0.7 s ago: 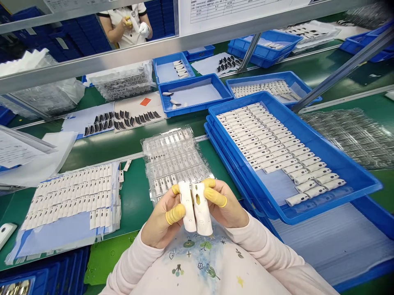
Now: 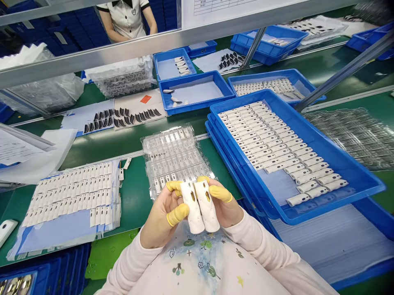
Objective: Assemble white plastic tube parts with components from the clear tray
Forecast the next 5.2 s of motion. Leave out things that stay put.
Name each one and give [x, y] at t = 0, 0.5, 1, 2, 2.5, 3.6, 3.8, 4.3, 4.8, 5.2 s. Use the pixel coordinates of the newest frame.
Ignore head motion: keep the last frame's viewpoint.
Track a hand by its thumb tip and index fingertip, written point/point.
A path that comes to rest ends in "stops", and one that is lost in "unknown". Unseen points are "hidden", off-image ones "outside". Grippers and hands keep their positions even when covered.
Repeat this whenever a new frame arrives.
white plastic half-tube shell: [192, 207] [189, 204] [185, 189] [179, 185] [183, 190] [178, 178] [178, 177] [181, 178] stops
white plastic half-tube shell: [207, 206] [203, 201] [198, 184] [194, 181] hidden [186, 176] stops
left hand: [187, 206]/[186, 191] [182, 200]/[181, 176] [178, 187]/[179, 167] [173, 178]/[170, 167] [182, 181]/[183, 180] [183, 175]/[181, 170] [181, 175]/[181, 172] [176, 187]/[176, 184] [193, 186]/[188, 182] [204, 185]/[198, 182]
right hand: [207, 189]/[202, 191] [200, 183]/[193, 185] [191, 171]/[188, 172] [190, 170]/[188, 172] unknown

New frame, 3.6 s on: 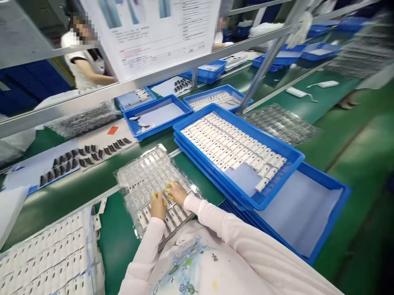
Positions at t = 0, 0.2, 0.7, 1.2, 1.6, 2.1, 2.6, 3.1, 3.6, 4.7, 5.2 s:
white plastic half-tube shell: hidden hidden hidden hidden hidden [211, 184] [188, 192] [192, 200] [197, 206] [216, 240] [186, 215]
white plastic half-tube shell: hidden hidden hidden [247, 193] [246, 195] [222, 187] [211, 197] [205, 200] [207, 202] [226, 234] [198, 193]
left hand: [166, 197]/[162, 193] [164, 198]/[163, 195] [161, 213]/[161, 211] [175, 207]/[171, 204] [183, 203]/[179, 201] [206, 185]/[207, 167] [191, 200]/[179, 181] [200, 210]/[185, 186] [203, 222]/[196, 198] [214, 241]/[212, 217] [197, 222]/[187, 210]
right hand: [168, 197]/[165, 193] [172, 197]/[168, 189] [257, 162]/[259, 159] [243, 176]/[247, 173] [238, 180]/[239, 180] [204, 166]/[208, 167] [191, 175]/[188, 163] [192, 173]/[190, 162] [208, 224]/[190, 192] [216, 255]/[202, 222] [197, 200]/[198, 201]

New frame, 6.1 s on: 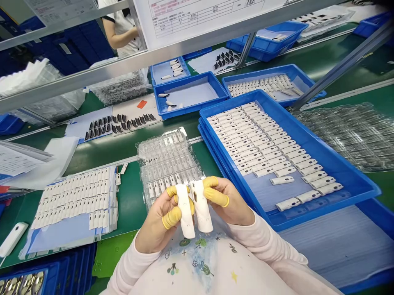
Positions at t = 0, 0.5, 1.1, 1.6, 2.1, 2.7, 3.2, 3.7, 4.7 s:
white plastic half-tube shell: [186, 211] [186, 209] [189, 210] [181, 198] [178, 188] [171, 178] [183, 177] [180, 176] [185, 178]
white plastic half-tube shell: [202, 206] [205, 208] [203, 208] [195, 192] [190, 184] [192, 168] [190, 174] stops
left hand: [180, 209]/[185, 190] [182, 208]/[183, 193] [175, 198]/[184, 191] [175, 188]/[175, 174] [173, 183]/[174, 168] [171, 168]/[170, 167] [186, 173]/[183, 170] [186, 174]/[183, 170] [180, 189]/[178, 186]
right hand: [202, 192]/[199, 196] [206, 191]/[200, 193] [201, 193]/[196, 192] [191, 176]/[184, 180] [188, 170]/[184, 174] [187, 167]/[189, 164] [187, 175]/[187, 171] [190, 176]/[190, 171] [287, 164]/[296, 166]

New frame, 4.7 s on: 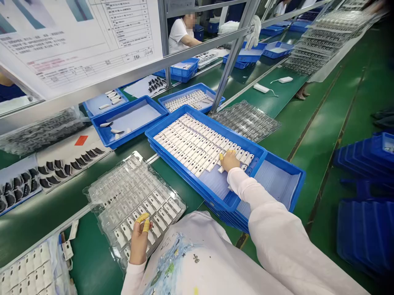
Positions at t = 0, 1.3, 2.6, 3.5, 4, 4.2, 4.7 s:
white plastic half-tube shell: hidden [149, 236] [149, 225] [151, 260] [151, 270] [151, 268] [132, 239]
white plastic half-tube shell: hidden [144, 250] [157, 220] [160, 254] [162, 262] [162, 261] [151, 218]
left hand: [148, 219]/[147, 215] [152, 244]/[146, 215] [159, 243]/[149, 215] [155, 257]/[148, 239] [159, 261]/[146, 247] [157, 262]/[148, 245] [140, 245]/[129, 235]
right hand: [221, 154]/[227, 153] [143, 217]/[144, 195] [140, 233]/[138, 218] [154, 268]/[131, 249] [154, 271]/[128, 262] [154, 274]/[129, 263] [147, 231]/[155, 219]

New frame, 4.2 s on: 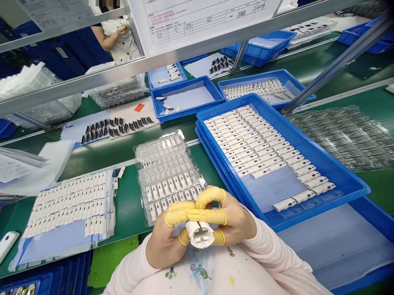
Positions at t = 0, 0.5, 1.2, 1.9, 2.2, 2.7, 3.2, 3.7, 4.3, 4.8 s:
white plastic half-tube shell: [195, 234] [177, 201] [181, 203] [184, 205] [185, 205] [186, 203] [186, 201] [197, 223] [186, 203] [187, 201]
white plastic half-tube shell: [207, 234] [199, 193] [195, 201] [198, 205] [199, 203] [199, 201] [198, 199] [198, 188] [202, 197] [201, 198]
left hand: [193, 231]/[194, 214] [185, 209]/[174, 197] [178, 200]/[184, 187] [180, 203]/[186, 186] [181, 204]/[188, 186] [182, 201]/[187, 183] [182, 198]/[187, 183] [192, 234]/[202, 216] [183, 197]/[183, 189] [178, 190]/[185, 189]
right hand: [198, 240]/[186, 219] [195, 202]/[201, 195] [197, 187]/[191, 195] [203, 192]/[197, 194] [201, 191]/[196, 195] [203, 188]/[196, 193] [199, 189]/[197, 191] [200, 182]/[198, 183] [203, 187]/[200, 187] [201, 186]/[195, 186]

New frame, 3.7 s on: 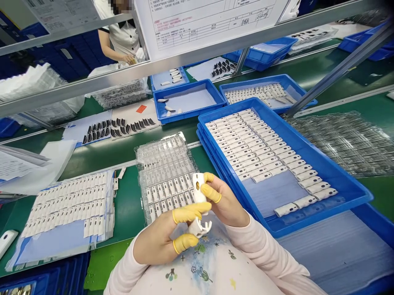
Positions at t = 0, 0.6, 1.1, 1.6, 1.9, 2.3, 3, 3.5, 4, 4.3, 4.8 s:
white plastic half-tube shell: [199, 227] [188, 207] [189, 204] [182, 189] [187, 191] [189, 178] [197, 179] [202, 175] stops
white plastic half-tube shell: [199, 191] [204, 201] [203, 201] [202, 191] [201, 185] [228, 182] [221, 179] [215, 189] [211, 197] [210, 195] [196, 160]
left hand: [193, 238]/[204, 220] [185, 200]/[184, 192] [180, 193]/[187, 192] [175, 182]/[180, 172] [179, 181]/[181, 176] [189, 168]/[188, 167] [199, 169]/[198, 169] [212, 207]/[205, 199] [205, 215]/[200, 207] [196, 201]/[199, 203] [183, 186]/[181, 188]

